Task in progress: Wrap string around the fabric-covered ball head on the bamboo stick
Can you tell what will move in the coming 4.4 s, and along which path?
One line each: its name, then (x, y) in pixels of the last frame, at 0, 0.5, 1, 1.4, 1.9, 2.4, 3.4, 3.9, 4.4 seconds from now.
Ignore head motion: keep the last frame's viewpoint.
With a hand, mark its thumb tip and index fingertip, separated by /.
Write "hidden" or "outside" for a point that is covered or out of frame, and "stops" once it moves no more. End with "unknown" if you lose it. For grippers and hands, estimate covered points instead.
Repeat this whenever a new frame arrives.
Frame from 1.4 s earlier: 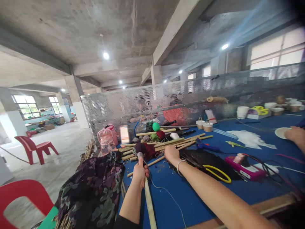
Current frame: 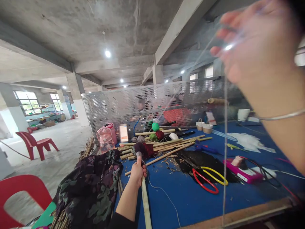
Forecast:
bamboo stick with fabric-covered ball head: (144, 186) (143, 190) (144, 198) (145, 194) (150, 192) (154, 195) (155, 193) (155, 190) (158, 195)
thin grey string: hidden hidden (178, 195) (177, 191) (175, 186) (179, 190) stops
left hand: (141, 154)/(142, 163) (140, 154)/(142, 163) (153, 157)/(152, 165) (155, 155)/(153, 159) (147, 150)/(153, 159) (144, 153)/(159, 167) (159, 158)/(155, 160) (159, 159)/(160, 164) (163, 162)/(157, 161)

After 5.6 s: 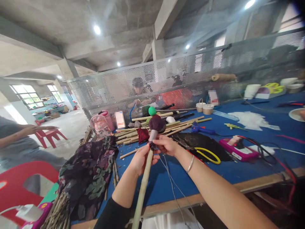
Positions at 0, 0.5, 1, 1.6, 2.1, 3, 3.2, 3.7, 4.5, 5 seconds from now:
bamboo stick with fabric-covered ball head: (147, 169) (144, 177) (143, 173) (143, 177) (142, 179) (145, 179) (143, 182) (149, 165) (146, 170) (147, 176)
thin grey string: (168, 173) (167, 171) (166, 167) (168, 173) (170, 172) (171, 176) (171, 174) (174, 165) (169, 164) (174, 171)
left hand: (149, 143)/(154, 146) (154, 145)/(153, 151) (144, 141)/(145, 150) (143, 145)/(148, 154) (152, 148)/(150, 150) (151, 155)/(152, 158) (155, 154)/(147, 147) (151, 138)/(155, 144) (145, 144)/(149, 148) (153, 146)/(147, 142)
right hand: (153, 141)/(152, 141) (149, 146)/(155, 146) (149, 142)/(151, 145) (150, 145)/(146, 142) (148, 145)/(148, 145) (152, 150)/(147, 148) (151, 147)/(148, 145) (150, 139)/(152, 140) (151, 141)/(151, 141) (150, 142)/(150, 144)

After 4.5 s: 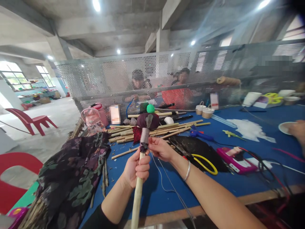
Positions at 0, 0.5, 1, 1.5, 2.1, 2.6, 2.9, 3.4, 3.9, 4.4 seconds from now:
bamboo stick with fabric-covered ball head: (140, 179) (140, 185) (136, 181) (146, 179) (138, 183) (139, 182) (137, 181) (135, 182) (137, 180) (141, 187)
thin grey string: (166, 174) (171, 181) (170, 179) (171, 180) (171, 178) (171, 182) (172, 182) (173, 179) (173, 181) (173, 181)
left hand: (141, 147)/(145, 154) (150, 151)/(143, 145) (144, 147)/(139, 145) (147, 149)/(152, 152) (147, 150)/(141, 145) (146, 148)/(143, 145) (148, 149)/(150, 148) (147, 151)/(142, 146) (148, 150)/(144, 146) (154, 155)/(145, 144)
right hand: (149, 145)/(148, 145) (147, 146)/(146, 148) (147, 143)/(154, 149) (148, 144)/(150, 145) (148, 145)/(150, 148) (147, 144)/(148, 143) (149, 146)/(149, 146) (148, 144)/(149, 148) (150, 144)/(151, 145) (146, 146)/(148, 146)

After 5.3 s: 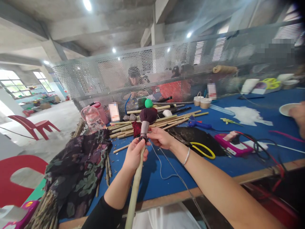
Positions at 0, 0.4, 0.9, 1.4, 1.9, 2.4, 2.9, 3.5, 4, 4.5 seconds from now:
thin grey string: (172, 167) (172, 168) (172, 167) (172, 167) (167, 165) (168, 161) (166, 163) (165, 161) (164, 159) (164, 159)
left hand: (145, 139)/(145, 141) (150, 144)/(144, 141) (144, 139)/(140, 140) (145, 138)/(149, 142) (148, 143)/(144, 142) (143, 139)/(140, 140) (144, 139)/(149, 142) (143, 142)/(140, 142) (143, 139)/(142, 142) (148, 141)/(143, 139)
right hand: (148, 135)/(148, 134) (143, 139)/(147, 140) (145, 136)/(147, 140) (145, 136)/(145, 137) (141, 140)/(141, 138) (145, 136)/(148, 139) (146, 137)/(145, 139) (141, 137)/(143, 140) (144, 134)/(147, 135) (143, 136)/(144, 139)

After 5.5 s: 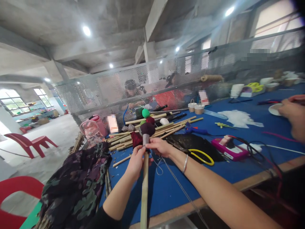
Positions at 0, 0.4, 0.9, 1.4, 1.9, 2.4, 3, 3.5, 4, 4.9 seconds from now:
bamboo stick with fabric-covered ball head: (145, 176) (142, 173) (140, 174) (139, 176) (136, 175) (142, 175) (137, 177) (141, 178) (135, 177) hidden
left hand: (147, 147)/(146, 147) (146, 148)/(142, 149) (142, 148)/(146, 152) (142, 147)/(142, 150) (136, 147)/(139, 151) (141, 149)/(147, 153) (143, 150)/(137, 147) (145, 151)/(146, 152) (141, 149)/(139, 149) unknown

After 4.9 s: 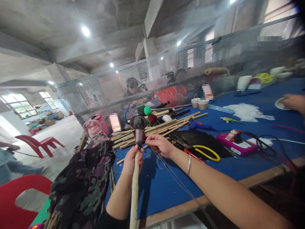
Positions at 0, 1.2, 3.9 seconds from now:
bamboo stick with fabric-covered ball head: hidden (138, 178) (128, 177)

